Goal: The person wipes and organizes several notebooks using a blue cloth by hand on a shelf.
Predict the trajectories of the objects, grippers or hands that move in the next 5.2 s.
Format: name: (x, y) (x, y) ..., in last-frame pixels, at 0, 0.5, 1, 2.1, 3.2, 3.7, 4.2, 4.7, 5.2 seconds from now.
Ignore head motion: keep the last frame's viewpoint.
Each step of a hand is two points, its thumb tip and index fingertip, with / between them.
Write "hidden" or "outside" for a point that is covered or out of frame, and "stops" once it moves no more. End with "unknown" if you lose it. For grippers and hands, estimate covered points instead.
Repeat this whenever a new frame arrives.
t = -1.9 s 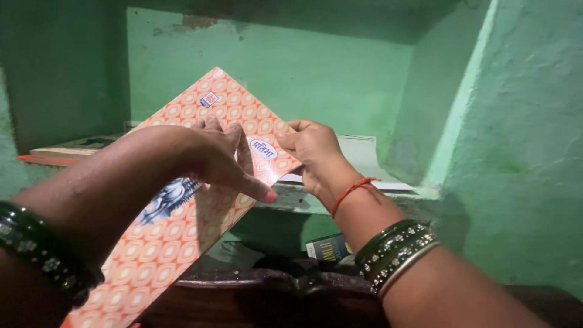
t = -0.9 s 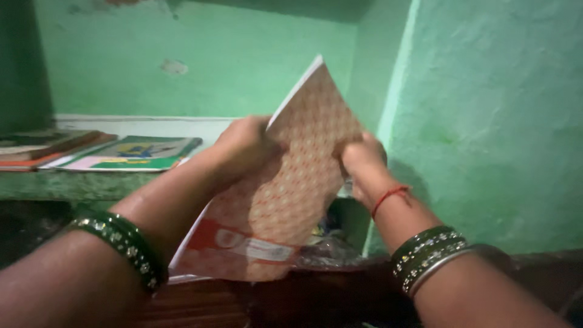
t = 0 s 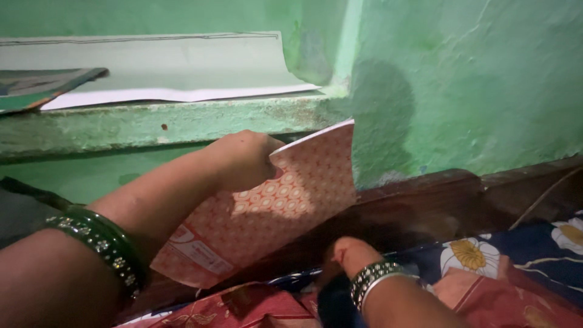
orange and cream patterned notebook: (260, 208) (239, 193) (183, 145) (151, 117) (142, 122) (133, 126) (133, 122) (136, 111) (131, 122)
blue cloth: (339, 296) (337, 247) (222, 51) (147, 71) (127, 111) (133, 113) (111, 78) (169, 86) (147, 122)
left hand: (280, 175)/(286, 157) (258, 153)/(263, 135) (199, 45)/(212, 61) (88, 55)/(65, 36) (83, 59)/(56, 52) (77, 66)/(48, 54) (74, 60)/(52, 54) stops
right hand: (310, 235)/(323, 220) (324, 186)/(318, 195) outside (143, 62)/outside (82, 85)/(98, 73) (93, 107)/(106, 70) (51, 31)/(93, 23) (136, 76)/(154, 56) (81, 109)/(101, 76)

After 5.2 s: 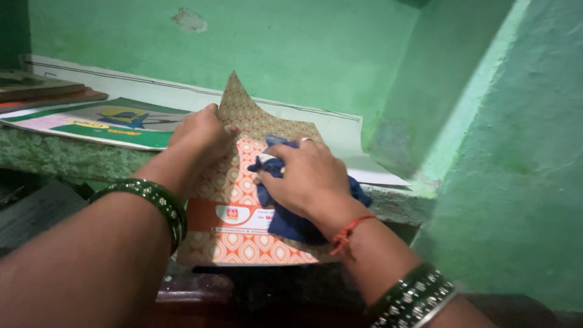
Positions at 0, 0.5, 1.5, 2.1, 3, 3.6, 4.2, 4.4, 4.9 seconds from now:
blue cloth: (301, 196) (283, 149) (257, 157) (305, 172) (262, 144) (301, 193) (282, 151) (297, 175) (280, 164)
left hand: (237, 130)/(217, 122) (234, 128)/(213, 111) (228, 126)/(216, 112) (228, 128)/(211, 111) (225, 133)/(210, 116) (231, 131)/(210, 117) (233, 130)/(213, 117) (231, 133)/(213, 122) (233, 133)/(211, 123)
right hand: (259, 178)/(270, 151) (261, 128)/(272, 113) (231, 112)/(251, 105) (276, 150)/(290, 133) (240, 110)/(261, 97) (277, 162)/(289, 144) (263, 128)/(277, 112) (273, 151)/(286, 136) (255, 140)/(270, 122)

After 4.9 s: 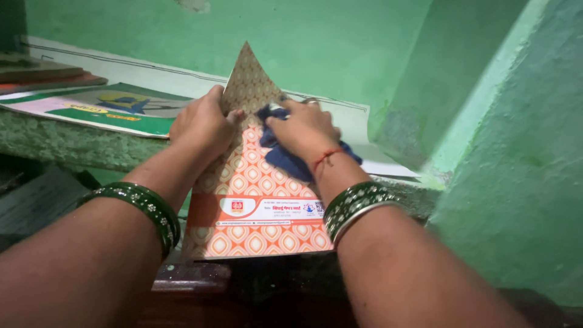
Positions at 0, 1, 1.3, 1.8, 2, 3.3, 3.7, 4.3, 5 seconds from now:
orange and cream patterned notebook: (264, 166) (276, 164) (299, 109) outside (345, 52) (276, 141) (277, 142) (278, 141) (282, 143)
blue cloth: (291, 149) (321, 184) (369, 178) (387, 51) (366, 148) (283, 135) (299, 139) (322, 156) (320, 149)
left hand: (244, 115)/(222, 104) (242, 108)/(220, 90) (270, 55)/(264, 42) outside/(219, 3) outside/(233, 38) (192, 147)/(191, 135) (194, 142)/(189, 126) stops
right hand: (267, 122)/(282, 105) (305, 157)/(320, 131) (362, 132)/(359, 130) outside (352, 94)/(366, 67) (256, 97)/(282, 94) (277, 119)/(287, 112) (299, 142)/(305, 120) (296, 133)/(304, 119)

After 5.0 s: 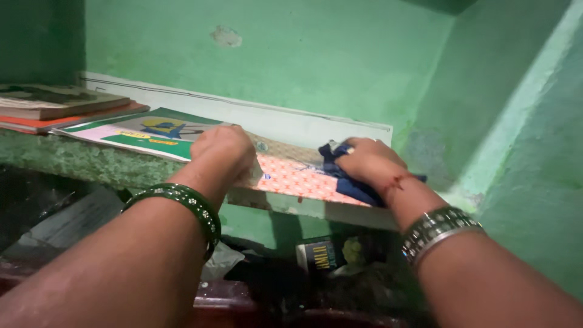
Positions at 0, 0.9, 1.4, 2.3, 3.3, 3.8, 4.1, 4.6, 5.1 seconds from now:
orange and cream patterned notebook: (319, 170) (328, 175) (324, 174) (322, 175) (326, 173) (325, 175) (322, 180) (324, 182) (328, 167)
blue cloth: (357, 176) (309, 188) (326, 170) (313, 183) (353, 202) (364, 210) (348, 183) (350, 173) (414, 217)
left hand: (237, 169)/(233, 153) (247, 171)/(241, 154) (239, 174)/(239, 159) (239, 175)/(236, 161) (317, 224)/(301, 204) (308, 216)/(296, 208) (306, 209)/(294, 199) (308, 208)/(298, 204) (312, 194)/(300, 187)
right hand: (333, 162)/(339, 147) (294, 183)/(299, 156) (303, 157)/(312, 137) (295, 168)/(301, 143) (335, 182)/(342, 157) (345, 188)/(352, 162) (325, 167)/(333, 149) (340, 166)/(344, 151) (389, 198)/(386, 177)

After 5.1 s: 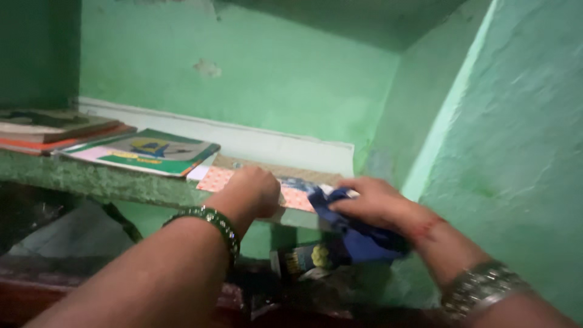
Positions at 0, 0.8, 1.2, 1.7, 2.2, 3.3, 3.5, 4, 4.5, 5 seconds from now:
orange and cream patterned notebook: (287, 184) (351, 120) (340, 114) (294, 92) (179, 153) (139, 92) (106, 118) (32, 120) (40, 129) (65, 130)
left hand: (272, 207)/(263, 201) (336, 125)/(351, 121) (330, 138)/(326, 142) (212, 101)/(181, 115) (128, 143)/(59, 139) (53, 96)/outside (25, 115)/outside outside outside outside
right hand: (335, 209)/(336, 191) (452, 250)/(447, 252) (363, 100)/(337, 115) (327, 92)/(317, 83) (177, 169)/(172, 171) (177, 144)/(194, 124) (122, 135)/(120, 124) (36, 138)/(35, 137) (27, 168)/(55, 158) outside

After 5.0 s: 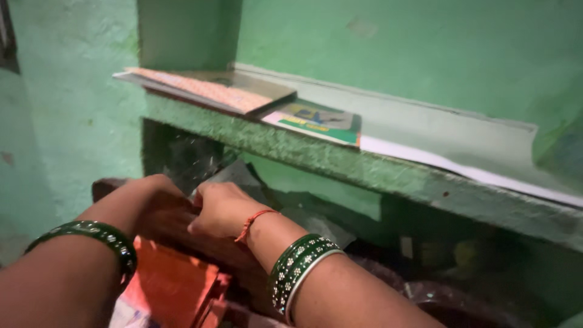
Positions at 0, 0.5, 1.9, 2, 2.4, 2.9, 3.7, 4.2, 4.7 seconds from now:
bunch of bright orange notebooks: (164, 292) (138, 322) (519, 143) (514, 159) (478, 171) (466, 167) stops
left hand: (193, 217)/(183, 219) (145, 305)/(139, 297) (550, 223)/outside (544, 218)/(555, 160) (527, 226)/(525, 176) outside outside outside (474, 156)/(446, 154)
right hand: (193, 226)/(201, 203) (177, 306)/(178, 266) outside outside outside outside outside outside (518, 135)/(503, 108)

